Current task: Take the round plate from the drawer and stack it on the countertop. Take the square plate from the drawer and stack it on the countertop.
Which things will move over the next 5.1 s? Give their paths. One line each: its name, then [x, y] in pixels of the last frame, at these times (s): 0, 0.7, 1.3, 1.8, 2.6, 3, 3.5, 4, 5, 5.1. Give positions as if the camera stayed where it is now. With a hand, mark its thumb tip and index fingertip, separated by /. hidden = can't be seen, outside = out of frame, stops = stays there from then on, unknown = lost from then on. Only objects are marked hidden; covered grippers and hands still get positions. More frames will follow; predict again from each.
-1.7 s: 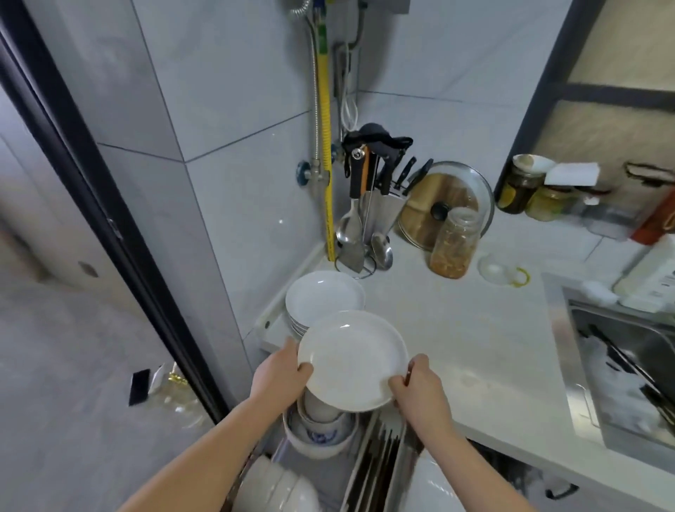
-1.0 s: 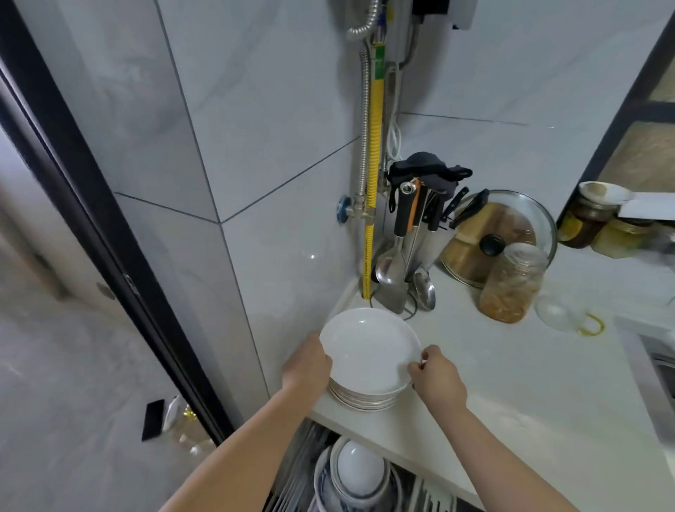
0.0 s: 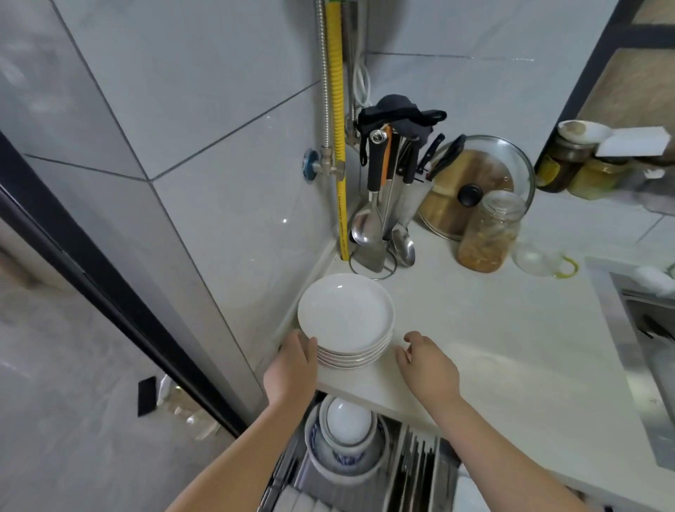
square white plate: [471, 496] [471, 496] outside outside outside [486, 493] [455, 396] [452, 369] [447, 366] [447, 366]
left hand: [311, 334]/[304, 338] outside outside outside outside [414, 471]/[412, 471] [385, 409]/[391, 382] [395, 390]/[409, 359] outside/[435, 494] outside
right hand: [401, 344]/[407, 339] outside outside outside outside outside [525, 443]/[519, 430] [513, 408]/[504, 397] outside outside

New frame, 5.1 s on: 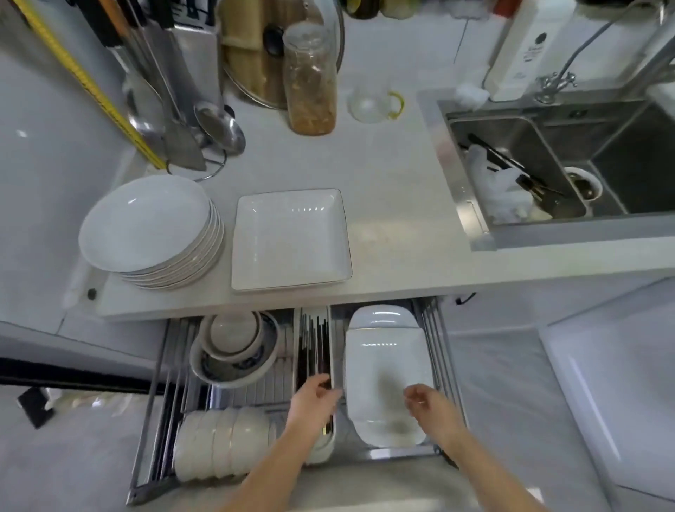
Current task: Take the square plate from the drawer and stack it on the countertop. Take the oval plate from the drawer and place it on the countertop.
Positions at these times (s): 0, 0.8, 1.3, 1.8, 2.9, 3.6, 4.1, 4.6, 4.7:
square white plate: [388, 373] [386, 374] [383, 378] [366, 369] [295, 243] [293, 238] stops
left hand: [337, 388]/[327, 373] [349, 403]/[348, 399] [335, 399]/[344, 397] [308, 416]/[308, 402] [213, 287]/[227, 291] [217, 261]/[228, 274] [223, 281]/[226, 280] [332, 373]/[337, 377] [342, 384]/[347, 383]
right hand: [408, 403]/[401, 399] [435, 410]/[443, 394] [442, 413]/[435, 404] [441, 409]/[433, 404] [360, 272]/[354, 274] [352, 260]/[347, 269] [355, 270]/[350, 276] [410, 377]/[410, 364] [422, 393]/[420, 382]

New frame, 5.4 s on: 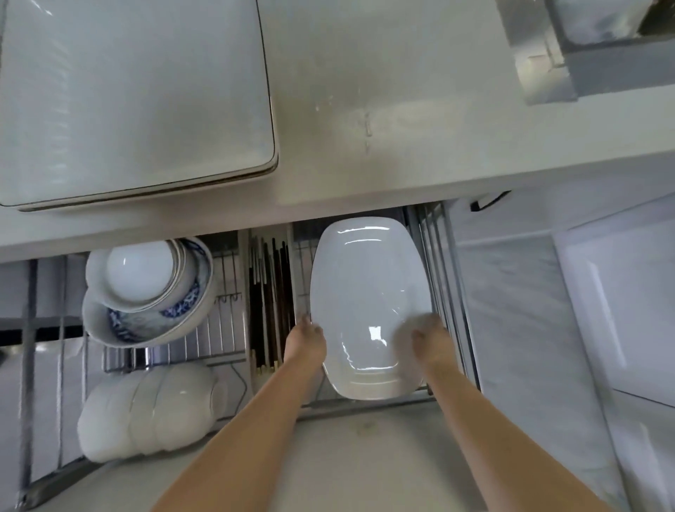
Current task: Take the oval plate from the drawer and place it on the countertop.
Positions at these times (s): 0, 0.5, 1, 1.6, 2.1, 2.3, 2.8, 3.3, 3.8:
oval white plate: [370, 307] [363, 320] [384, 421] hidden hidden hidden outside outside outside
left hand: [315, 324]/[311, 317] [299, 312]/[300, 307] [267, 368]/[287, 358] [301, 496]/[306, 487] unknown
right hand: [423, 331]/[428, 325] [427, 328]/[422, 321] [471, 385]/[459, 391] outside unknown

